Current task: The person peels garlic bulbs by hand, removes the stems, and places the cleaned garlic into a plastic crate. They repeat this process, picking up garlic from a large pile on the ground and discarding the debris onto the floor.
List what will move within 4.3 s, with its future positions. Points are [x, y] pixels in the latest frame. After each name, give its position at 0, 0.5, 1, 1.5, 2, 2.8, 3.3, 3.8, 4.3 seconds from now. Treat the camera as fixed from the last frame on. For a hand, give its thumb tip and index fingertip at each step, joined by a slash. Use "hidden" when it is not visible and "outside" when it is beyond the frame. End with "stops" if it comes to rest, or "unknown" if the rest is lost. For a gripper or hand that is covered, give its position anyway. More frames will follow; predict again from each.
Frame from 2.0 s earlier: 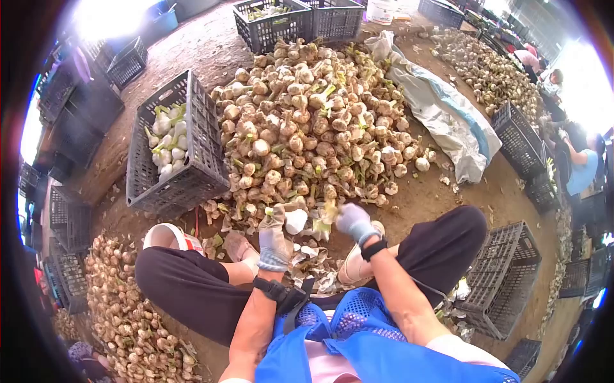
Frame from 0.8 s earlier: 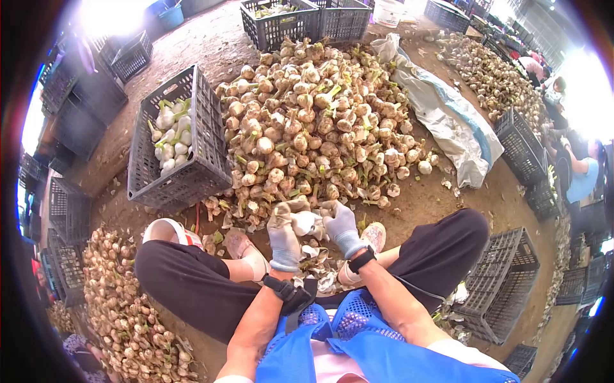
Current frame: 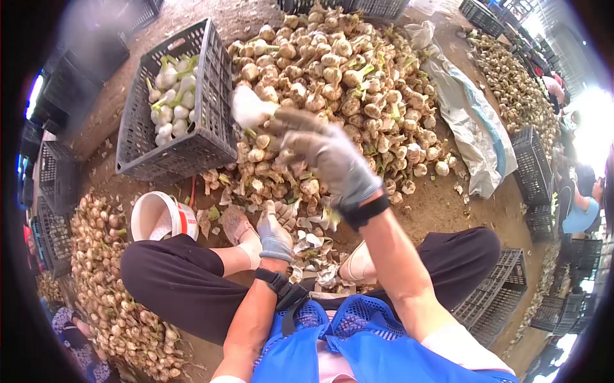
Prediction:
garlic bulb with split stem: hidden [296, 207] [316, 207] [332, 222] [323, 217] [326, 215] [331, 217] [326, 222] [325, 221]
left hand: [267, 201]/[277, 204] [275, 202]/[280, 204] [300, 201]/[313, 193] [326, 222]/[327, 203] [316, 211]/[315, 203] [307, 205]/[317, 200] [325, 214]/[325, 208] [300, 201]/[325, 203] [307, 205]/[325, 207]
right hand: [289, 133]/[280, 123] [302, 194]/[311, 176] [344, 207]/[338, 197] [350, 219]/[344, 214] [336, 222]/[333, 217] [351, 218]/[343, 209] [342, 218]/[339, 212] [346, 229]/[337, 216] [348, 231]/[339, 224]

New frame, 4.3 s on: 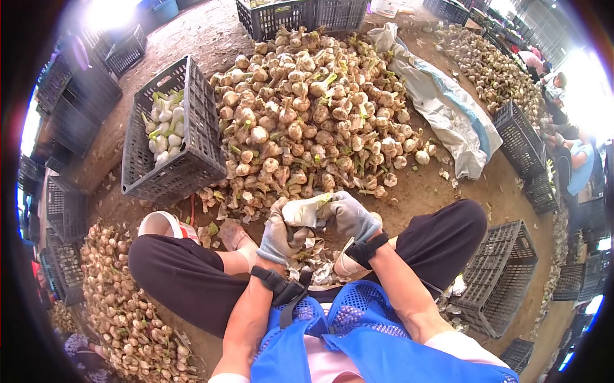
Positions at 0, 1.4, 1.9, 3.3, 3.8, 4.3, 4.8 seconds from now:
garlic bulb with split stem: [300, 212] [284, 204] [298, 208] [529, 271] hidden hidden hidden
left hand: [284, 199]/[301, 201] [271, 192]/[296, 192] [291, 201]/[304, 200] [281, 199]/[295, 198] [242, 203]/[260, 208] [269, 204]/[278, 206] [280, 197]/[290, 194]
right hand: [321, 216]/[312, 211] [323, 196]/[318, 181] [319, 200]/[314, 197] [535, 275]/[535, 273] [317, 188]/[323, 182] [317, 187]/[329, 176] [305, 184]/[307, 179]

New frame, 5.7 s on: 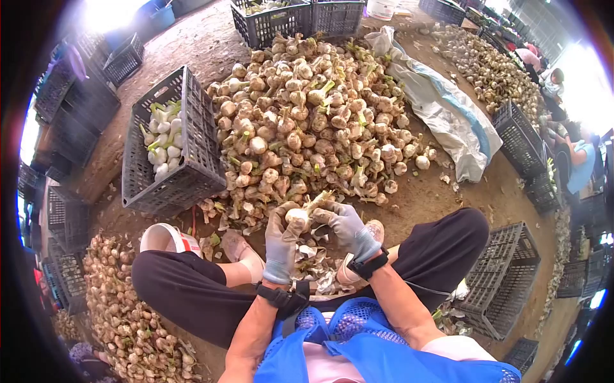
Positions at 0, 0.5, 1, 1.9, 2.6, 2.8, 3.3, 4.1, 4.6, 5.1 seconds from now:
garlic bulb with green stem: [297, 217] [296, 222] [297, 223] [291, 228] [291, 222] [294, 223] [288, 218] [290, 218] [278, 221] [190, 113]
left hand: [299, 216]/[295, 207] [279, 213]/[302, 224] [281, 216]/[296, 220] [276, 214]/[290, 213] [292, 213]/[292, 213] [295, 213]/[295, 215] [272, 210]/[283, 203] [280, 210]/[285, 206] [259, 214]/[269, 210] [255, 215]/[264, 218]
right hand: [316, 213]/[311, 210] [312, 218]/[306, 215] [315, 226]/[309, 220] [328, 222]/[330, 221] [306, 221]/[305, 217] [310, 228]/[312, 224] [307, 214]/[302, 217] [312, 225]/[308, 216] [302, 241]/[299, 220] [273, 146]/[269, 141]

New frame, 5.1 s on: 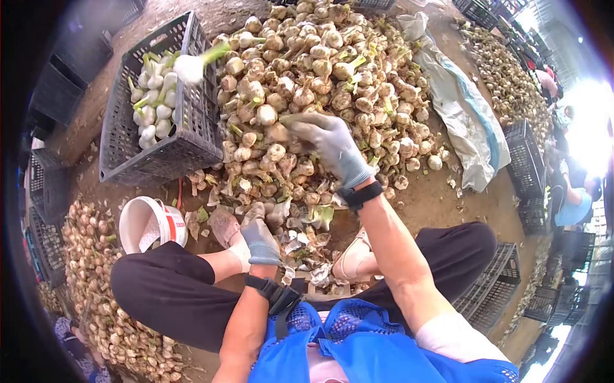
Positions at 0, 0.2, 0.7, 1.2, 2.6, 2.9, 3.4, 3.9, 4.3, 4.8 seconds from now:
garlic bulb with green stem: [190, 68] [161, 46] hidden hidden hidden hidden hidden hidden hidden hidden
left hand: [258, 203]/[268, 206] [260, 200]/[275, 211] [270, 205]/[274, 207] [292, 208]/[303, 202] [312, 222]/[313, 215] [310, 220]/[313, 216] [303, 217]/[313, 217] [299, 216]/[311, 216] [313, 216]/[307, 207] [298, 221]/[324, 225]
right hand: [299, 128]/[292, 119] [322, 199]/[330, 191] [331, 211]/[339, 201] [346, 216]/[352, 199] [350, 216]/[340, 205] [344, 218]/[340, 202] [336, 222]/[329, 214] [335, 219]/[327, 214] [327, 218]/[327, 210] [345, 212]/[341, 208]

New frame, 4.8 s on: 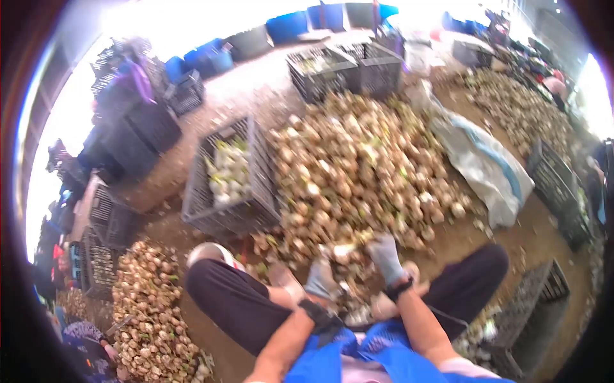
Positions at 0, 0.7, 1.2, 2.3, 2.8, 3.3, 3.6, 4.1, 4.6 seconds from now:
garlic bulb with ragged skin: [343, 252] [342, 249] [341, 248] [346, 248] [339, 251] [348, 253] [346, 252] [364, 241] [326, 249]
left hand: [328, 246]/[347, 251] [330, 247]/[336, 248] [330, 247]/[333, 246] [331, 248]/[342, 244] [330, 243]/[340, 245] [341, 248]/[344, 246] [338, 245]/[343, 245] [335, 258]/[332, 262] [315, 241]/[326, 239]
right hand: [368, 248]/[364, 245] [360, 237]/[355, 239] [355, 247]/[350, 243] [371, 248]/[362, 240] [366, 246]/[360, 238] [362, 247]/[359, 245] [358, 244]/[354, 242] [375, 235]/[373, 232] [379, 235]/[376, 228]

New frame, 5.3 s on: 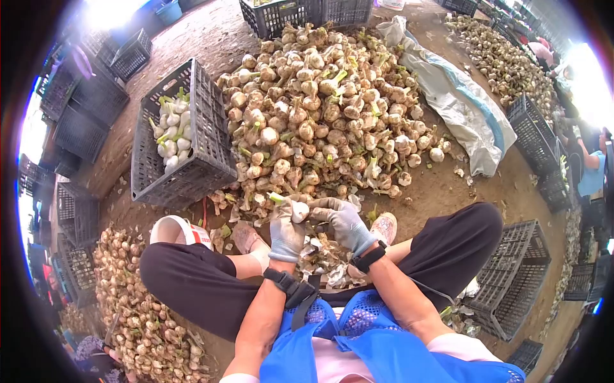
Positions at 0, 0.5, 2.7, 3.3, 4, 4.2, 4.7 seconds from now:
small garlic bulb: hidden hidden hidden [306, 205] [318, 213] [317, 210] [309, 213]
left hand: [287, 201]/[297, 199] [287, 203]/[297, 204] [277, 209]/[285, 216] [293, 207]/[302, 201] [305, 207]/[315, 204] [304, 205]/[314, 202] [293, 204]/[313, 213]
right hand: [315, 209]/[312, 205] [312, 213]/[309, 209] [336, 176]/[338, 172] [311, 210]/[313, 200] [328, 205]/[325, 205] [332, 206]/[327, 205] [322, 218]/[318, 213]

